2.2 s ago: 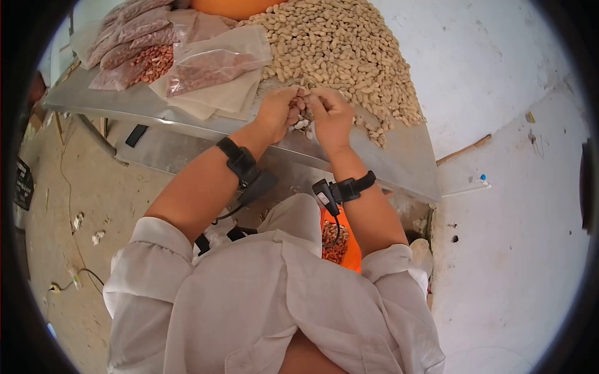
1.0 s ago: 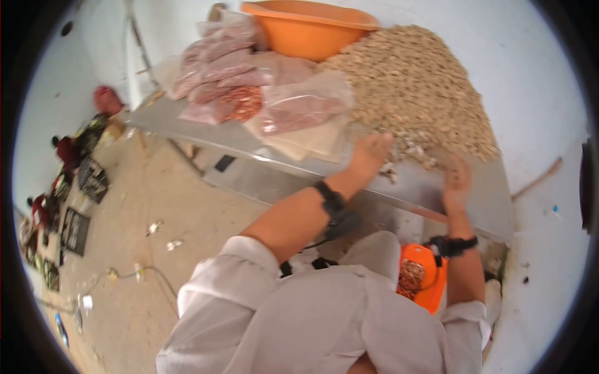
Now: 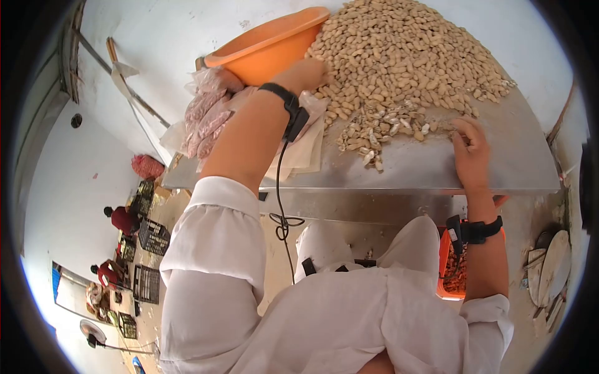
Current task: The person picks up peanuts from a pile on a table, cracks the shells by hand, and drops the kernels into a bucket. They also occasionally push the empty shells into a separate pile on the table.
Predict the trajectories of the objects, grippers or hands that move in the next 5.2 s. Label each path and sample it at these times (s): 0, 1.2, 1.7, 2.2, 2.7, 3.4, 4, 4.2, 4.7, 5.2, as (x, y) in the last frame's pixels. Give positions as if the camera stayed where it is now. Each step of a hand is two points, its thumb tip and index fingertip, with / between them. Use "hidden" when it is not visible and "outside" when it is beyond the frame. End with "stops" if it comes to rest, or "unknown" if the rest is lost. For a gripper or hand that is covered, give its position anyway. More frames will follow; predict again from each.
left hand: (332, 80)/(320, 77) (321, 158)/(320, 145) (315, 158)/(314, 146) (313, 156)/(310, 140) (322, 151)/(321, 135) (305, 149)/(304, 132) (288, 156)/(282, 138) (305, 152)/(295, 135) (310, 150)/(308, 133) (316, 151)/(315, 136)
right hand: (459, 134)/(456, 123) (451, 133)/(449, 121) (462, 135)/(453, 131) (460, 129)/(456, 121) (459, 127)/(461, 116) (456, 123)/(459, 114) (450, 122)/(454, 115) (454, 122)/(458, 113) (458, 123)/(462, 114) (461, 129)/(465, 114)

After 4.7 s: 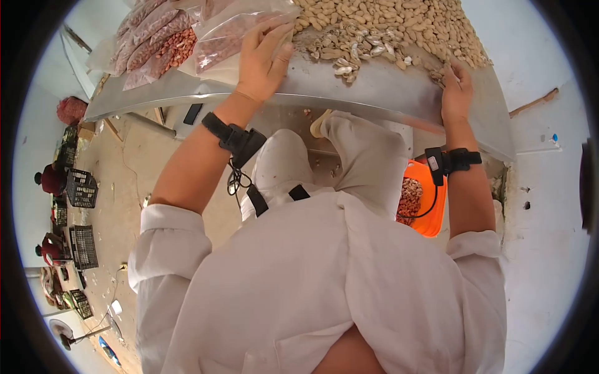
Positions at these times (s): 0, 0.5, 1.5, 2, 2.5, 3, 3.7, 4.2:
left hand: (291, 46)/(292, 26) (296, 49)/(298, 32) (290, 49)/(290, 29) (283, 44)/(282, 24) (271, 42)/(274, 22) (276, 42)/(278, 22) (281, 41)/(284, 22) (281, 39)/(282, 21)
right hand: (447, 68)/(450, 62) (446, 74)/(453, 63) (442, 75)/(448, 65) (443, 71)/(448, 64) (444, 71)/(446, 65) (447, 72)/(451, 65) (448, 71)/(452, 63) (441, 61)/(441, 53)

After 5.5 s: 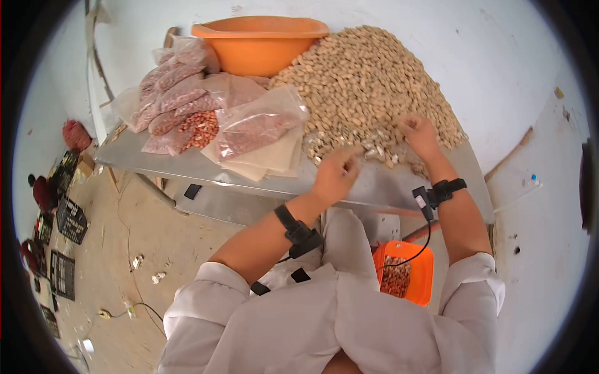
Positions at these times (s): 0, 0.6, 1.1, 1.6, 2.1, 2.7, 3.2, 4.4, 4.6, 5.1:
peanut in shell: (401, 124) (361, 153) (355, 157) (352, 155) (351, 152) (354, 151) (359, 151) (353, 142) (352, 140) (347, 138)
left hand: (357, 169)/(360, 150) (356, 162)/(357, 151) (356, 165)/(355, 160) (351, 164)/(350, 165) (353, 160)/(353, 163) (355, 157)/(357, 159) (355, 156)/(359, 154) (350, 148)/(348, 137) (351, 149)/(351, 142) (348, 142)/(352, 149)
right hand: (401, 127)/(402, 124) (367, 158)/(364, 151) (361, 161)/(359, 155) (357, 157)/(356, 156) (356, 151)/(353, 149) (359, 149)/(356, 150) (364, 145)/(358, 150) (359, 143)/(355, 141) (357, 143)/(353, 140) (353, 146)/(350, 139)

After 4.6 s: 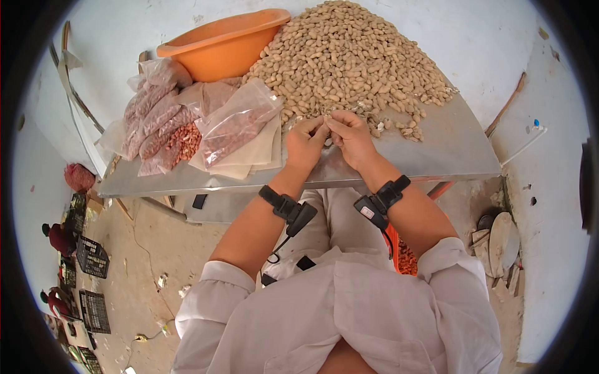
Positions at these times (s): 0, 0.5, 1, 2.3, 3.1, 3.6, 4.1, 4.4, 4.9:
left hand: (327, 126)/(325, 120) (321, 121)/(328, 127) (321, 121)/(325, 130) (321, 124)/(323, 112) (322, 124)/(323, 115) (317, 121)/(313, 111) (301, 111)/(313, 115) (319, 118)/(331, 127) (321, 119)/(333, 127)
right hand: (331, 119)/(327, 117) (328, 124)/(324, 117) (325, 124)/(327, 128) (330, 121)/(327, 121) (330, 115)/(328, 121) (348, 109)/(347, 103) (318, 106)/(316, 101) (402, 119)/(402, 111) (417, 129)/(409, 122)

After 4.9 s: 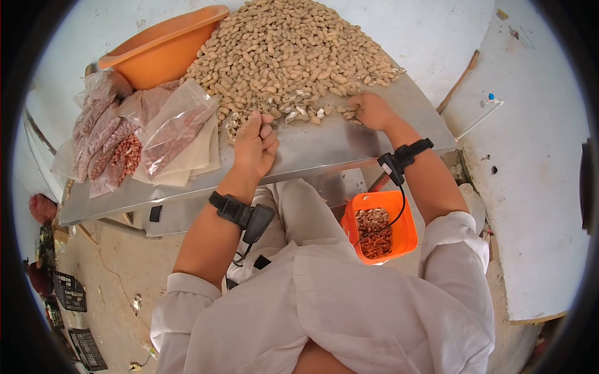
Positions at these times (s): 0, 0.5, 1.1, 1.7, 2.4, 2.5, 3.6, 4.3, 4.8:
peanut in shell: (350, 103) (319, 102) (281, 117) (282, 114) (272, 112) (267, 114) (257, 124) (257, 119) (262, 111)
left hand: (255, 112)/(268, 120) (275, 116)/(281, 115) (282, 118)/(287, 122) (279, 113)/(285, 115) (267, 112)/(273, 114) (263, 113)/(269, 115) (254, 115)/(259, 118) (248, 112)/(261, 116) (252, 110)/(262, 114)
right hand: (360, 111)/(352, 105) (321, 108)/(321, 104) (285, 125)/(281, 116) (288, 117)/(282, 110) (280, 119)/(273, 110) (276, 121)/(266, 109) (263, 124)/(257, 121) (262, 119)/(260, 116) (271, 111)/(268, 106)

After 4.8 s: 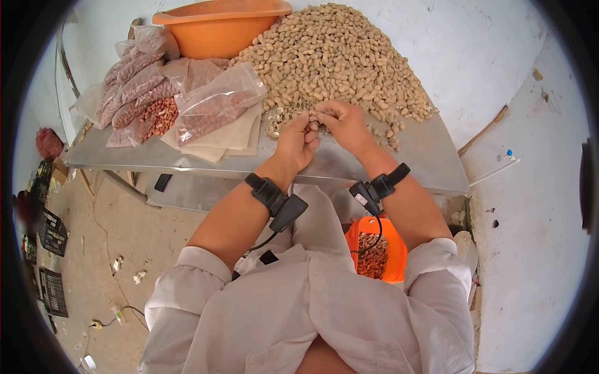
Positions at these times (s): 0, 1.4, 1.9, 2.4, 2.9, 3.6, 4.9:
peanut in shell: hidden hidden hidden hidden (379, 125) (326, 118) (323, 119)
left hand: (303, 110)/(312, 117) (308, 115)/(310, 119) (307, 116)/(311, 118) (306, 113)/(313, 115) (308, 112)/(318, 117) (323, 121)/(325, 115) (320, 122)/(322, 121)
right hand: (322, 116)/(320, 111) (318, 115)/(316, 113) (316, 114)/(314, 110) (341, 102)/(339, 97) (382, 131)/(378, 127) (331, 119)/(331, 114) (328, 121)/(323, 125)

